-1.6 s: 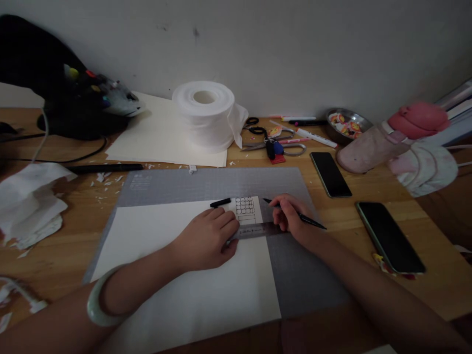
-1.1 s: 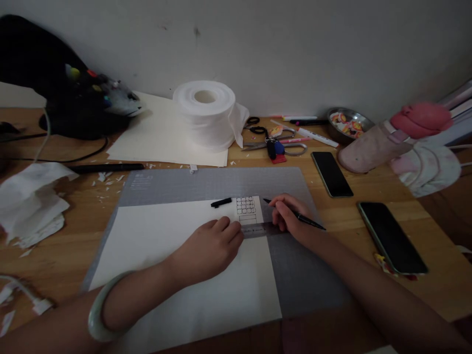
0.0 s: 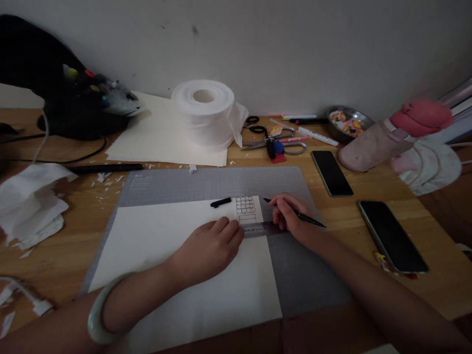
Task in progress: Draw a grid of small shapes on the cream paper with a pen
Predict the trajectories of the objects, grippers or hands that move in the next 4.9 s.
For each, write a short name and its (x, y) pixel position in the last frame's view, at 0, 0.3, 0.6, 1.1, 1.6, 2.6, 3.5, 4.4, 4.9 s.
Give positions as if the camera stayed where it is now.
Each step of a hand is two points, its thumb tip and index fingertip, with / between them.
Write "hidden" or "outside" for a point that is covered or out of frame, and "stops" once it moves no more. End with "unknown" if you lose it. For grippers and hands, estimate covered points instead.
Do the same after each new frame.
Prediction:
black double-ended pen: (294, 212) (294, 212) (290, 208) (274, 214) (270, 217) (277, 213) (284, 209) (289, 198) (287, 203)
left hand: (234, 240)/(236, 238) (234, 239)/(234, 238) (232, 246)/(235, 243) (234, 249)/(242, 237) (236, 250)/(238, 242) (235, 249)/(242, 238) (235, 248)/(242, 238) (238, 239)/(232, 233) (236, 241)/(232, 235)
right hand: (276, 199)/(269, 208) (274, 201)/(269, 209) (270, 208)/(261, 208) (260, 219)/(260, 216) (260, 221)/(256, 221) (265, 218)/(264, 220) (272, 215)/(273, 214) (282, 200)/(282, 200) (276, 205)/(277, 206)

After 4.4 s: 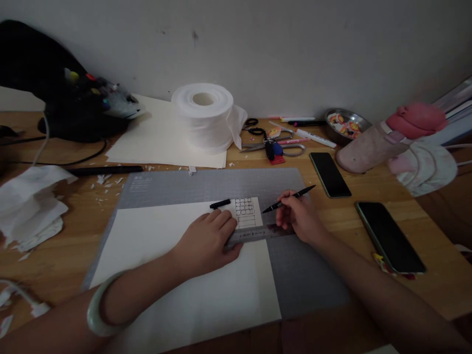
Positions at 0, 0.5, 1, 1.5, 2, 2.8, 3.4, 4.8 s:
black double-ended pen: (288, 200) (286, 204) (285, 206) (285, 205) (285, 206) (285, 206) (283, 206) (272, 219)
right hand: (281, 201)/(280, 201) (275, 206)/(276, 207) (273, 208)/(275, 210) (273, 208)/(274, 209) (273, 209)/(274, 210) (272, 209)/(273, 210) (272, 208)/(273, 210) (260, 224)/(258, 223)

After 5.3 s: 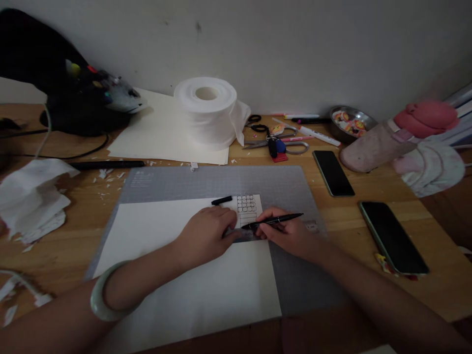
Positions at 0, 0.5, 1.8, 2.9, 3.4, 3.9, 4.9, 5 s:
black double-ended pen: (271, 220) (276, 218) (286, 199) stops
metal ruler: (266, 233) (266, 233) (267, 234) (264, 250) stops
black pen cap: (222, 200) (222, 200) (222, 200) (226, 200) (233, 209) (246, 203) (243, 214) (243, 214)
left hand: (237, 232)/(228, 232) (238, 232)/(228, 233) (239, 235)/(225, 241) (229, 211)/(227, 205) (230, 209)/(238, 207) (241, 203)/(246, 199) (237, 210)/(249, 212) (238, 212)/(250, 212)
right hand: (260, 228)/(257, 226) (263, 224)/(262, 225) (282, 201)/(279, 201) (273, 200)/(278, 204) stops

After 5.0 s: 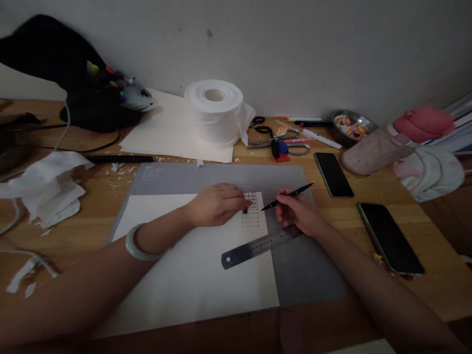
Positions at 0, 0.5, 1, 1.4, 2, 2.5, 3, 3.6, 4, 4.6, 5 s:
black double-ended pen: (286, 197) (286, 197) (288, 209) (279, 225) (269, 234) (270, 229) (273, 227) (273, 224) (273, 225) (256, 244) (255, 243)
right hand: (273, 196)/(278, 200) (273, 197)/(277, 200) (271, 208)/(273, 212) (263, 226)/(263, 227) (258, 231)/(255, 233) (259, 230)/(257, 231) (261, 227)/(258, 227) (262, 225)/(258, 224) (261, 227)/(258, 226) (250, 234)/(248, 236) (250, 233)/(247, 237)

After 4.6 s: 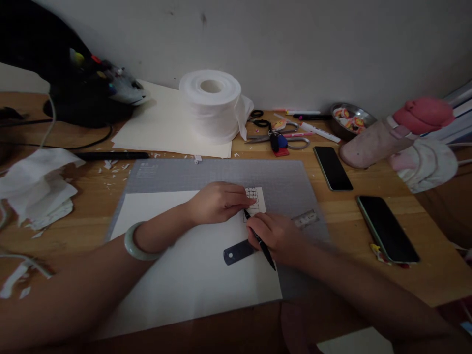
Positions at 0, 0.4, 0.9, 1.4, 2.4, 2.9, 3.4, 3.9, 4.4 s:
black double-ended pen: (259, 239) (257, 238) (258, 238) (278, 177) (234, 176) stops
right hand: (252, 230)/(250, 232) (252, 228)/(249, 232) (256, 230)/(254, 239) (262, 178)/(269, 186) (222, 182)/(237, 188) (222, 183)/(237, 189) (225, 181)/(238, 186) stops

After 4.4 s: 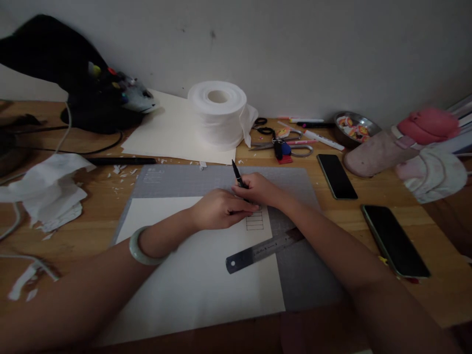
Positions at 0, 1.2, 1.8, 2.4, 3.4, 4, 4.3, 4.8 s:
black double-ended pen: (240, 183) (259, 164) (259, 164) (259, 165) (259, 164) (259, 164) (261, 162) (409, 171)
right hand: (232, 189)/(244, 193) (252, 153)/(256, 164) (252, 153)/(255, 164) (252, 155)/(255, 164) (252, 154)/(256, 164) (252, 154)/(255, 164) (256, 151)/(258, 162) (386, 149)/(344, 180)

